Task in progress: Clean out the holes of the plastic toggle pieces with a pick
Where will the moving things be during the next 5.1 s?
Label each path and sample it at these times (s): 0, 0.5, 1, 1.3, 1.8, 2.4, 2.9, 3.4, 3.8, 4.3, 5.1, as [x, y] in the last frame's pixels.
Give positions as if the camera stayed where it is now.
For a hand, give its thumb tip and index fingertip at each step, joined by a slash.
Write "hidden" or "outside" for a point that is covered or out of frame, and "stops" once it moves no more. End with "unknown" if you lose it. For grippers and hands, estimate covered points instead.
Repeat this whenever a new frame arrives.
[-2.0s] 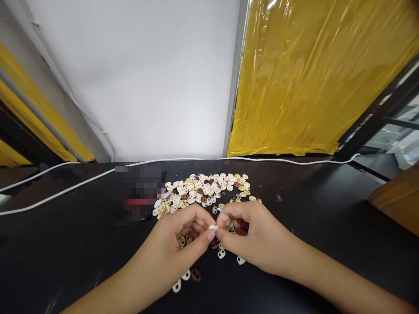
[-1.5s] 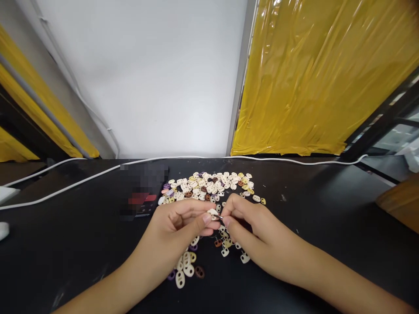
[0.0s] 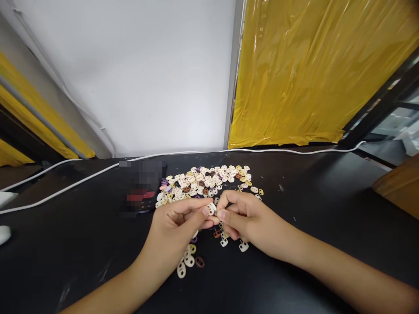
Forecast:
metal pick with red and purple handle: [220, 206] [222, 200] [235, 196] [239, 195] [253, 176] [242, 176] [241, 176] [238, 204] [236, 207] [234, 218] [240, 209]
cream plastic toggle: [211, 208] [212, 206] [208, 205] [199, 209] hidden hidden hidden hidden hidden hidden hidden
cream plastic toggle: hidden hidden hidden hidden hidden [230, 178] [230, 180] [211, 213] [207, 207] [209, 216] [209, 211]
left hand: [215, 210]/[214, 201] [214, 206]/[215, 199] [212, 204]/[213, 199] [200, 206]/[206, 209] [197, 221]/[203, 232] [204, 222]/[212, 232] [197, 209]/[207, 199] [217, 216]/[213, 217] [211, 208]/[208, 204] [215, 217]/[215, 215] [216, 212]/[213, 210]
right hand: [216, 215]/[221, 220] [220, 208]/[225, 218] [219, 200]/[227, 213] [225, 205]/[231, 214] [240, 185]/[247, 191] [230, 180]/[235, 183] [229, 184]/[234, 188] [220, 213]/[223, 220] [223, 210]/[219, 217] [223, 221]/[221, 230] [222, 212]/[226, 220]

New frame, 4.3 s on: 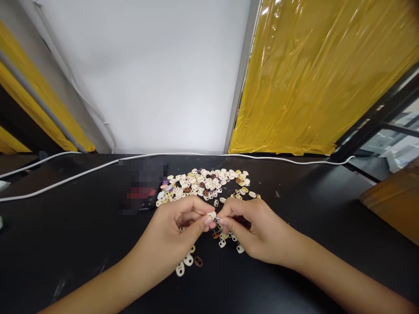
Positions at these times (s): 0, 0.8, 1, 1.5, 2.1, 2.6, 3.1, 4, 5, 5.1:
metal pick with red and purple handle: [234, 219] [241, 212] [241, 203] [257, 172] [256, 177] [258, 176] [259, 175] [241, 215] [233, 215] [232, 216]
cream plastic toggle: [211, 216] [212, 211] [207, 207] hidden hidden hidden hidden hidden hidden hidden
cream plastic toggle: hidden hidden hidden [247, 182] [246, 174] [248, 177] [247, 173] [218, 218] [212, 208] [212, 210]
left hand: [217, 217]/[217, 215] [218, 212]/[216, 210] [212, 210]/[213, 208] [195, 217]/[199, 227] [202, 223]/[209, 227] [202, 219]/[210, 223] [204, 218]/[213, 213] [220, 219]/[218, 221] [215, 208]/[216, 205] [218, 209]/[217, 208]
right hand: [224, 222]/[221, 230] [224, 213]/[226, 221] [225, 205]/[230, 214] [247, 175]/[249, 181] [247, 184]/[241, 178] [247, 182]/[247, 182] [246, 174]/[250, 182] [221, 217]/[226, 228] [226, 216]/[224, 220] [225, 219]/[224, 222]

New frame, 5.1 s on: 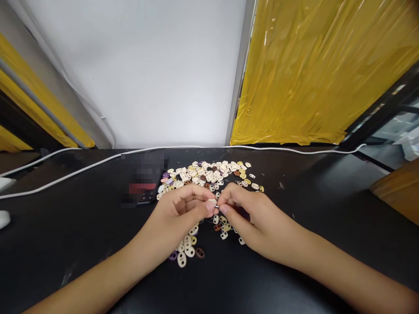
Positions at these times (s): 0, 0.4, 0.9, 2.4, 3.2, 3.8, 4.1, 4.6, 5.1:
metal pick with red and purple handle: [233, 208] [237, 206] [237, 212] [241, 190] [257, 166] [255, 169] [256, 163] [244, 206] [240, 218]
cream plastic toggle: [212, 203] [209, 199] [213, 207] [203, 194] hidden hidden hidden hidden hidden
cream plastic toggle: hidden hidden hidden hidden hidden [247, 165] [243, 165] [219, 201] [215, 211]
left hand: [218, 202]/[217, 200] [214, 200]/[216, 192] [218, 210]/[223, 201] [209, 194]/[208, 190] [197, 216]/[200, 226] [198, 208]/[208, 207] [201, 206]/[208, 206] [220, 209]/[230, 217] [218, 217]/[222, 231]
right hand: [225, 211]/[224, 215] [228, 207]/[226, 209] [229, 214]/[225, 218] [224, 193]/[230, 204] [247, 170]/[249, 177] [248, 167]/[247, 173] [245, 160]/[244, 174] [227, 208]/[218, 205] [225, 224]/[214, 220]

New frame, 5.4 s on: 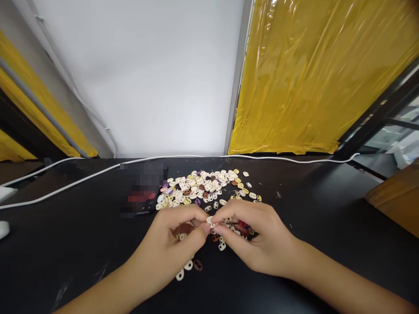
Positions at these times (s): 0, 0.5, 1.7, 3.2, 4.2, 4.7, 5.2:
metal pick with red and purple handle: [239, 226] [233, 217] [236, 225] [246, 208] [259, 178] [246, 198] [241, 201]
cream plastic toggle: [210, 222] [207, 213] [212, 220] hidden hidden hidden hidden
left hand: [212, 225]/[213, 240] [211, 217]/[217, 216] [213, 224]/[222, 228] [192, 229]/[198, 239] [175, 200]/[175, 196] [168, 203]/[172, 202] [163, 209]/[172, 203]
right hand: [220, 229]/[214, 230] [226, 220]/[226, 226] [227, 227]/[228, 235] [231, 217]/[242, 223] [251, 189]/[253, 187] [231, 204]/[228, 197] [226, 205]/[225, 205]

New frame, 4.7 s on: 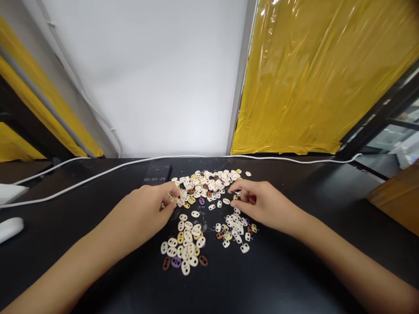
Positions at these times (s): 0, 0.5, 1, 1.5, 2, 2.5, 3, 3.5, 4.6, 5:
metal pick with red and purple handle: [249, 197] [244, 200] [244, 199] [228, 193] [238, 183] [240, 189] [248, 188] [277, 203] [242, 202] [255, 191]
left hand: [173, 201]/[177, 200] [168, 207]/[177, 202] [185, 205]/[185, 199] [193, 202]/[191, 198] [201, 193]/[200, 191] [207, 205]/[216, 213] [212, 205]/[225, 209] [215, 204]/[229, 207] [198, 188]/[211, 200] [192, 193]/[204, 194]
right hand: [235, 203]/[232, 196] [230, 204]/[229, 204] [229, 204]/[229, 201] [214, 206]/[225, 200] [227, 189]/[233, 187] [233, 193]/[237, 209] [235, 196]/[235, 196] [246, 190]/[255, 208] [221, 180]/[222, 194] [237, 169]/[236, 183]

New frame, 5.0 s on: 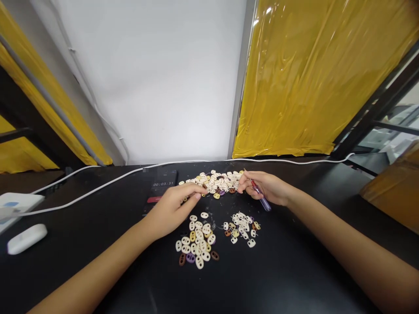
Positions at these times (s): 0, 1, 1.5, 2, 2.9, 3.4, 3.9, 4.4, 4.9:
metal pick with red and purple handle: [258, 191] [256, 202] [244, 205] [243, 205] [246, 212] [248, 205] [246, 214] [245, 219] [247, 211]
yellow plastic toggle: [217, 195] [221, 203] [224, 208] [222, 207] [225, 209] [226, 216] [226, 219] [228, 224] hidden
left hand: [202, 194]/[212, 195] [213, 196]/[220, 195] [225, 208]/[225, 202] [224, 209]/[223, 202] [229, 212]/[229, 203] [228, 216]/[230, 206] [229, 218]/[229, 214] [231, 222]/[233, 222] [218, 215]/[228, 219]
right hand: [241, 172]/[241, 184] [239, 184]/[239, 190] [235, 208]/[229, 211] [234, 209]/[230, 212] [233, 215]/[231, 220] [233, 206]/[233, 215] [231, 222]/[232, 226] [236, 227]/[237, 234] [236, 218]/[233, 220]

